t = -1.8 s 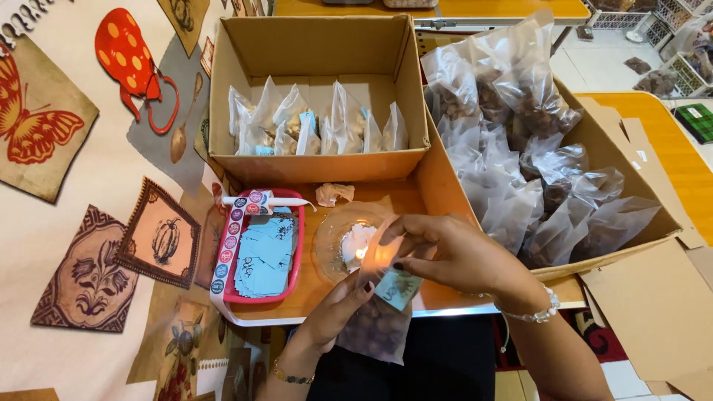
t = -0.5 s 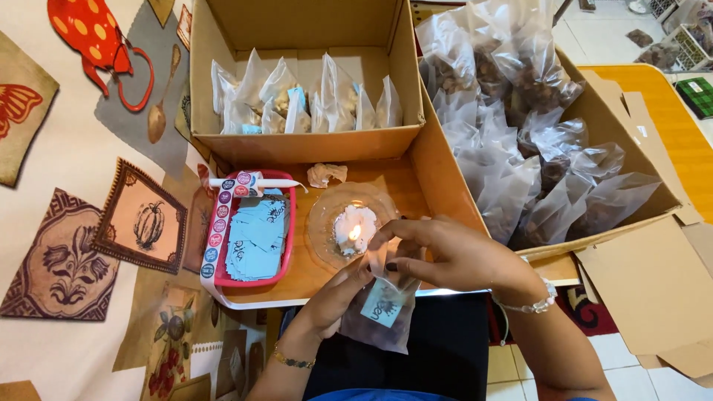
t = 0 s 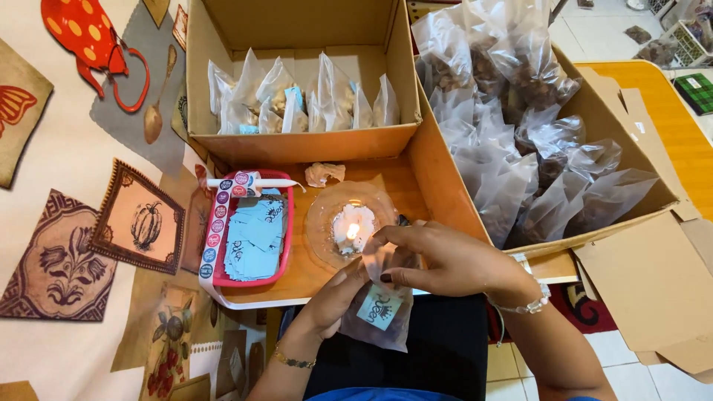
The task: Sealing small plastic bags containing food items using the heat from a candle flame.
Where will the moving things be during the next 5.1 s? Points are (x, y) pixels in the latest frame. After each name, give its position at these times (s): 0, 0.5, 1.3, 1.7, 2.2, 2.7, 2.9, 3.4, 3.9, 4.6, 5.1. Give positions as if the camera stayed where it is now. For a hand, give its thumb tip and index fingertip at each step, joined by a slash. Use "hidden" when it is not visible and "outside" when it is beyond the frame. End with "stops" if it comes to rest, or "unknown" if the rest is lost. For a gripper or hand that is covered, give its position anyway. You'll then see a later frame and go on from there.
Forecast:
clear plastic bag of brown snacks with a blue label: (380, 304) (382, 292) (387, 296) (374, 301) (376, 304) (375, 304) (372, 306) (353, 289) (378, 288) stops
left hand: (373, 260)/(392, 250) (385, 309)/(378, 269) (389, 318)/(380, 281) (390, 312)/(378, 292) (387, 312)/(381, 290) (382, 318)/(379, 275) (374, 315)/(377, 285) (348, 307)/(348, 280) (369, 302)/(369, 266) (373, 288)/(375, 277) (372, 289)/(367, 282)
right hand: (384, 274)/(367, 251) (398, 255)/(397, 256) (395, 269)/(370, 227) (372, 297)/(394, 290) (385, 312)/(362, 278) (382, 335)/(395, 314) (387, 325)/(354, 286) (418, 285)/(410, 240) (404, 273)/(401, 274) (402, 272)/(398, 269) (393, 275)/(393, 276)

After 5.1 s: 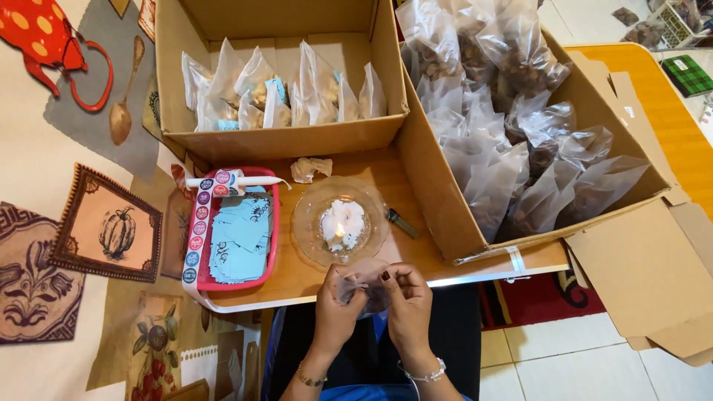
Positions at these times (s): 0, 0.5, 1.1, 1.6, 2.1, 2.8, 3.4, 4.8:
clear plastic bag of brown snacks with a blue label: (368, 288) (368, 292) (362, 292) (364, 292) (351, 288) (341, 288) (344, 286) (334, 288)
left hand: (363, 288)/(357, 281) (369, 289)/(361, 275) (342, 291)/(348, 267) (345, 291)/(352, 270) (326, 276)/(326, 263) (313, 266)/(310, 259) (314, 258)/(314, 258) (299, 272)/(295, 274)
right hand: (384, 274)/(384, 275) (385, 271)/(383, 275) (393, 268)/(387, 261) (394, 267)/(391, 260) (380, 257)/(381, 255) (371, 245)/(367, 247) (377, 244)/(370, 247) (353, 244)/(348, 244)

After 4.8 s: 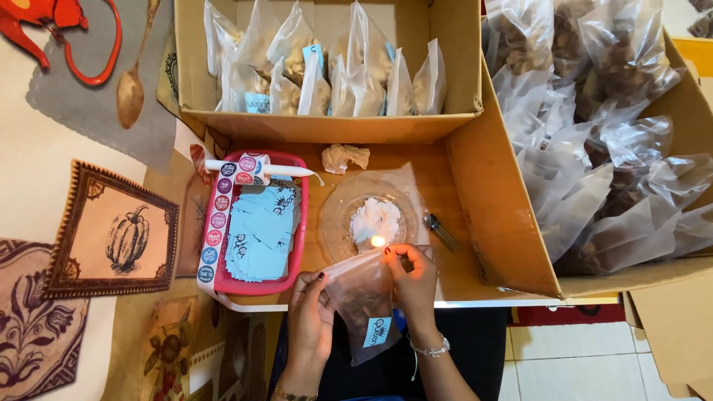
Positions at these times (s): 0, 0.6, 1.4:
clear plastic bag of brown snacks with a blue label: (363, 303) (388, 301) (365, 301)
left hand: (324, 278)/(320, 280) (353, 264)/(348, 266) (321, 278)/(316, 279)
right hand: (389, 257)/(383, 256) (414, 250)/(410, 247) (388, 253)/(383, 252)

